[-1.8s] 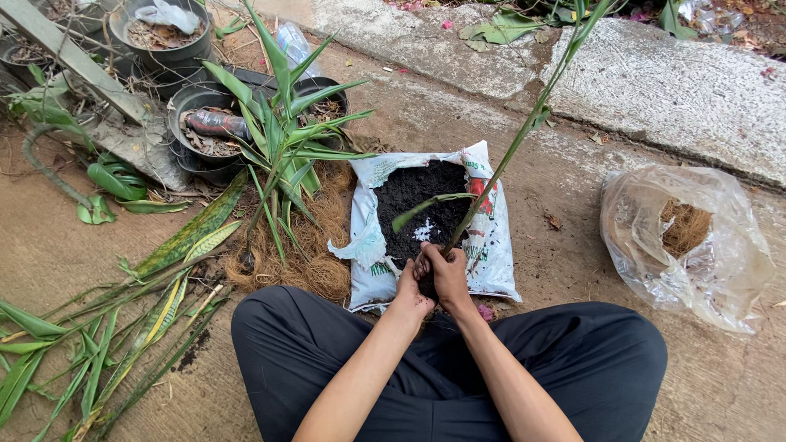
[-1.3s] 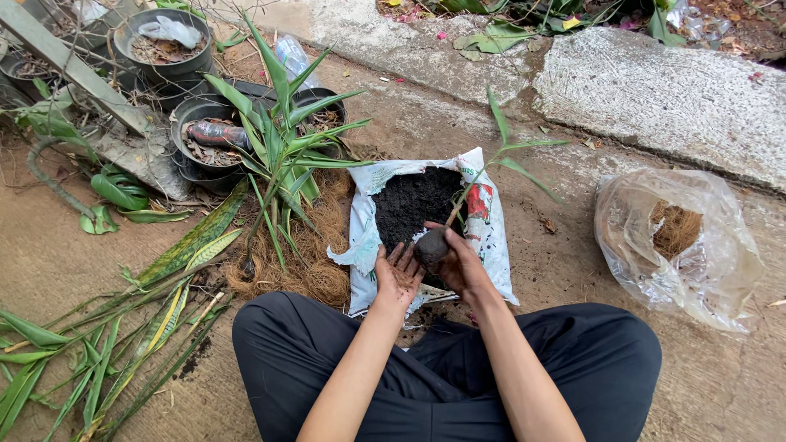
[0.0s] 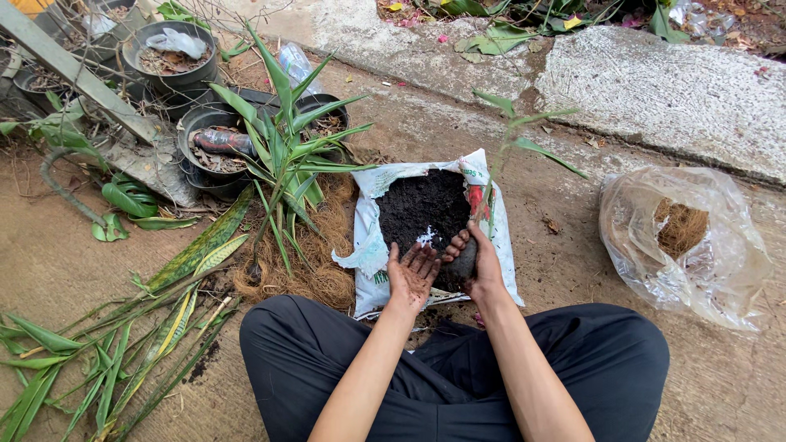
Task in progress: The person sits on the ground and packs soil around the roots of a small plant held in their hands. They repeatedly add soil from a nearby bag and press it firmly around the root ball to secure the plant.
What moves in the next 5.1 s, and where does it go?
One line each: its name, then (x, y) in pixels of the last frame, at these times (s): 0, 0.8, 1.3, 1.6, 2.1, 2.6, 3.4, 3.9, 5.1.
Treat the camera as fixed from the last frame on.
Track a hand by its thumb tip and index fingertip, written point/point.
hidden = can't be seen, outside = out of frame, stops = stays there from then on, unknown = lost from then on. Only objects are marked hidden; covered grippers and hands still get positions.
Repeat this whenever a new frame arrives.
long-stemmed plant with soil root ball: (463, 258) (443, 272) (445, 276) (448, 249) (468, 251) (441, 265) (442, 265) (457, 241) (440, 280)
left hand: (392, 239)/(419, 241) (428, 248)/(451, 243) (442, 255)/(459, 250) (399, 238)/(415, 235) (379, 235)/(401, 229) (404, 244)/(451, 243) (411, 247)/(444, 236) (367, 234)/(385, 219) (403, 254)/(449, 248)
right hand: (472, 220)/(467, 238) (444, 232)/(442, 257) (450, 235)/(449, 258) (469, 229)/(449, 218) (478, 221)/(470, 221) (438, 239)/(432, 247) (441, 230)/(435, 245) (478, 219)/(448, 212) (437, 233)/(439, 262)

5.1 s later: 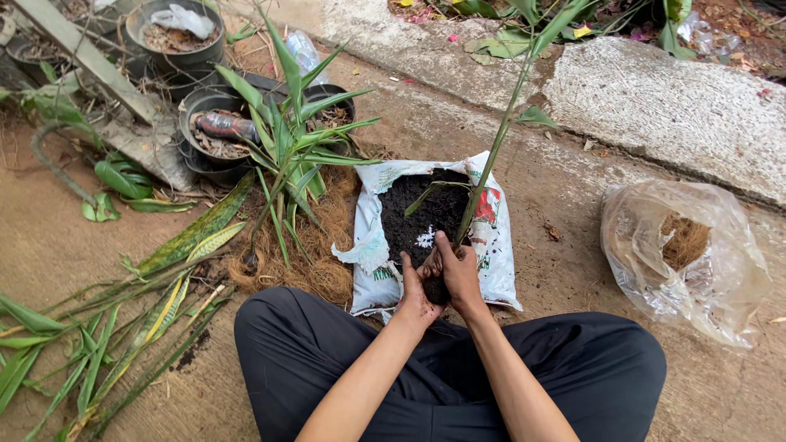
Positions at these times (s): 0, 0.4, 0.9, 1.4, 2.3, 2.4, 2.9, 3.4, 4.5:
long-stemmed plant with soil root ball: (437, 280) (438, 284) (439, 281) (453, 248) (468, 244) (474, 248) (462, 256) (458, 260) (469, 258)
left hand: (401, 252)/(448, 249) (407, 250)/(453, 244) (403, 248)/(447, 248) (355, 231)/(377, 222) (360, 231)/(388, 224) (361, 231)/(389, 224) (365, 231)/(395, 224) (367, 232)/(397, 225) (369, 233)/(407, 227)
right hand: (439, 233)/(439, 262) (444, 236)/(442, 256) (443, 230)/(444, 259) (473, 223)/(447, 222) (491, 217)/(459, 198) (497, 222)/(470, 221) (463, 228)/(454, 240) (458, 230)/(451, 245) (476, 223)/(473, 238)

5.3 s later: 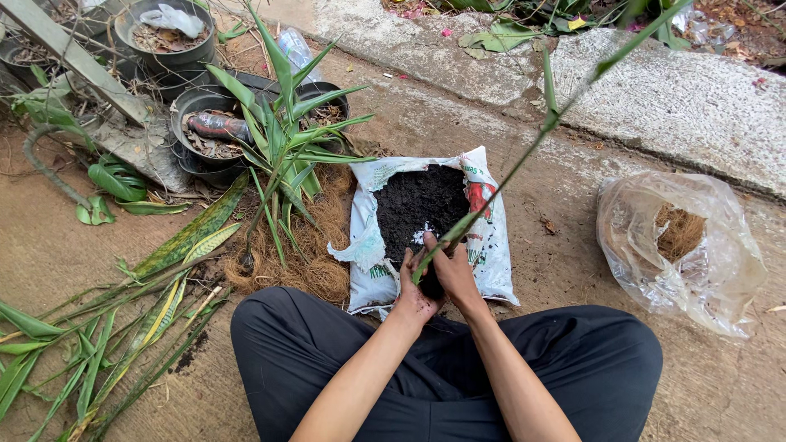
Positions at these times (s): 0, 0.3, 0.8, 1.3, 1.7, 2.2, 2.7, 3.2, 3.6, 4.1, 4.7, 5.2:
long-stemmed plant with soil root ball: (432, 277) (434, 279) (445, 252) (467, 241) (454, 263) (433, 276) (431, 262) (439, 225) (464, 245) (447, 259) (433, 276) (445, 240)
left hand: (408, 249)/(439, 246) (410, 246)/(448, 243) (400, 238)/(432, 241) (367, 231)/(386, 224) (398, 231)/(423, 232) (415, 251)/(443, 246) (402, 241)/(433, 239) (359, 230)/(369, 222) (365, 230)/(379, 223) (401, 228)/(440, 234) (434, 248)/(453, 240) (373, 231)/(391, 224)
right hand: (428, 238)/(425, 262) (438, 233)/(435, 257) (460, 224)/(444, 226) (491, 209)/(474, 219) (473, 219)/(466, 244) (442, 230)/(434, 256) (438, 228)/(428, 233) (463, 221)/(446, 210) (479, 222)/(468, 220) (452, 221)/(445, 238) (441, 230)/(436, 259) (469, 228)/(453, 211)

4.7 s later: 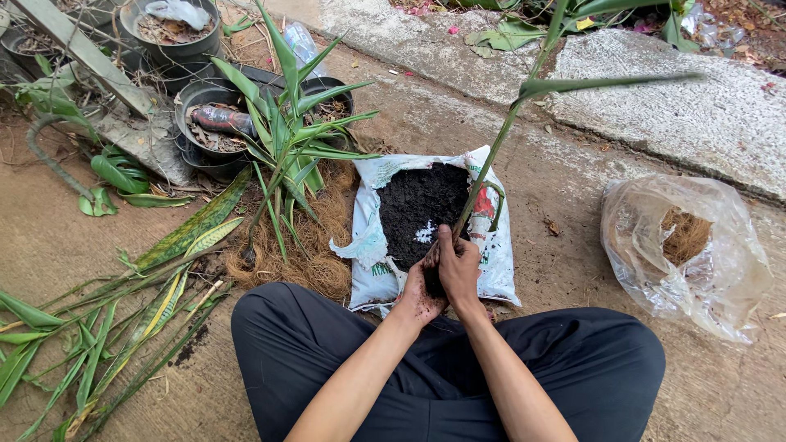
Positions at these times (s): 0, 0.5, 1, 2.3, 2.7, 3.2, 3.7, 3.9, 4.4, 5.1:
long-stemmed plant with soil root ball: (435, 275) (447, 239) (469, 250) (431, 264) (424, 270) (428, 273) (431, 263) (438, 257) (437, 233) (445, 255)
left hand: (436, 247)/(456, 240) (375, 228)/(394, 222) (371, 231)/(400, 227) (402, 257)/(437, 249) (399, 249)/(427, 246) (407, 242)/(436, 243) (403, 240)/(438, 236) (412, 231)/(445, 233) (456, 247)/(430, 211) (442, 249)/(434, 255)
right hand: (443, 229)/(438, 258) (472, 228)/(456, 210) (488, 217)/(478, 226) (431, 235)/(424, 229) (424, 239)/(418, 232) (419, 244)/(416, 258) (440, 229)/(436, 234) (447, 224)/(447, 227) (438, 205)/(449, 204) (452, 217)/(437, 232)

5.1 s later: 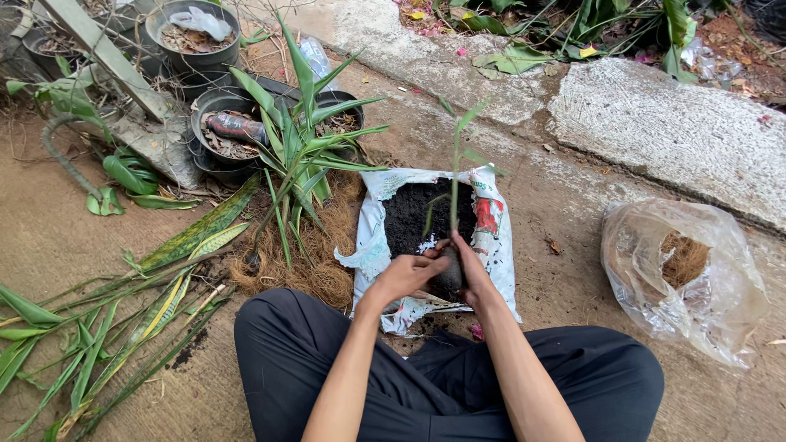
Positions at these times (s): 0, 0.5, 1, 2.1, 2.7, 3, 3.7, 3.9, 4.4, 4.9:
long-stemmed plant with soil root ball: (447, 269) (449, 263) (438, 278) (449, 255) (457, 265) (434, 278) (438, 280) (446, 263) (436, 262) (413, 245)
left hand: (444, 263)/(435, 269) (375, 221)/(391, 221) (412, 243)/(434, 257) (410, 242)/(435, 247) (399, 248)/(424, 249) (412, 248)/(428, 255) (420, 248)/(443, 248) (426, 237)/(454, 240) (454, 281)/(442, 254) (430, 255)/(413, 232)
right hand: (455, 232)/(440, 246) (459, 232)/(443, 238) (436, 239)/(437, 264) (471, 241)/(455, 229) (476, 228)/(455, 235) (438, 240)/(432, 255) (443, 238)/(433, 258) (465, 228)/(452, 233) (461, 224)/(452, 218) (467, 242)/(464, 236)

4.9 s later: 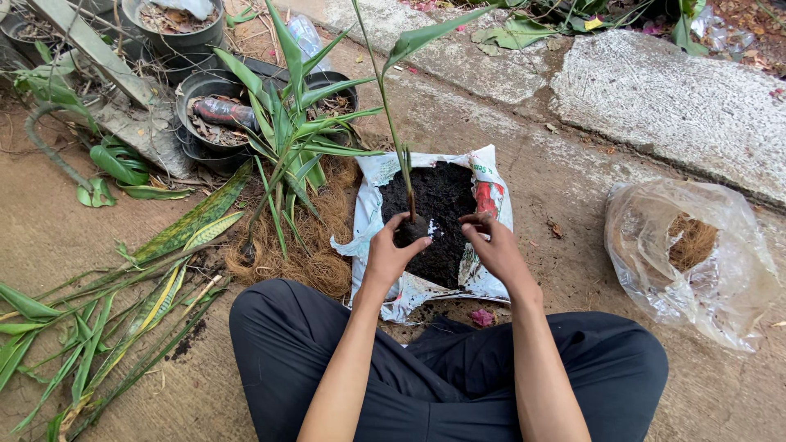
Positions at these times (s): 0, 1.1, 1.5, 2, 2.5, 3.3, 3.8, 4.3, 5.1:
long-stemmed plant with soil root ball: (411, 231) (406, 225) (407, 225) (406, 226) (406, 227) (406, 227) (406, 226) (406, 225) (433, 234)
left hand: (429, 241)/(412, 218) (421, 231)/(407, 212) (422, 232)/(406, 211) (422, 232)/(405, 212) (422, 231)/(406, 212) (421, 231)/(404, 213) (420, 232)/(403, 212) (422, 233)/(404, 213) (414, 218)/(414, 207)
right hand: (466, 227)/(464, 221) (407, 264)/(408, 246) (404, 266)/(410, 245) (409, 266)/(411, 253) (409, 269)/(413, 252) (411, 268)/(416, 250) (408, 267)/(411, 246) (439, 232)/(442, 221) (443, 223)/(438, 213)

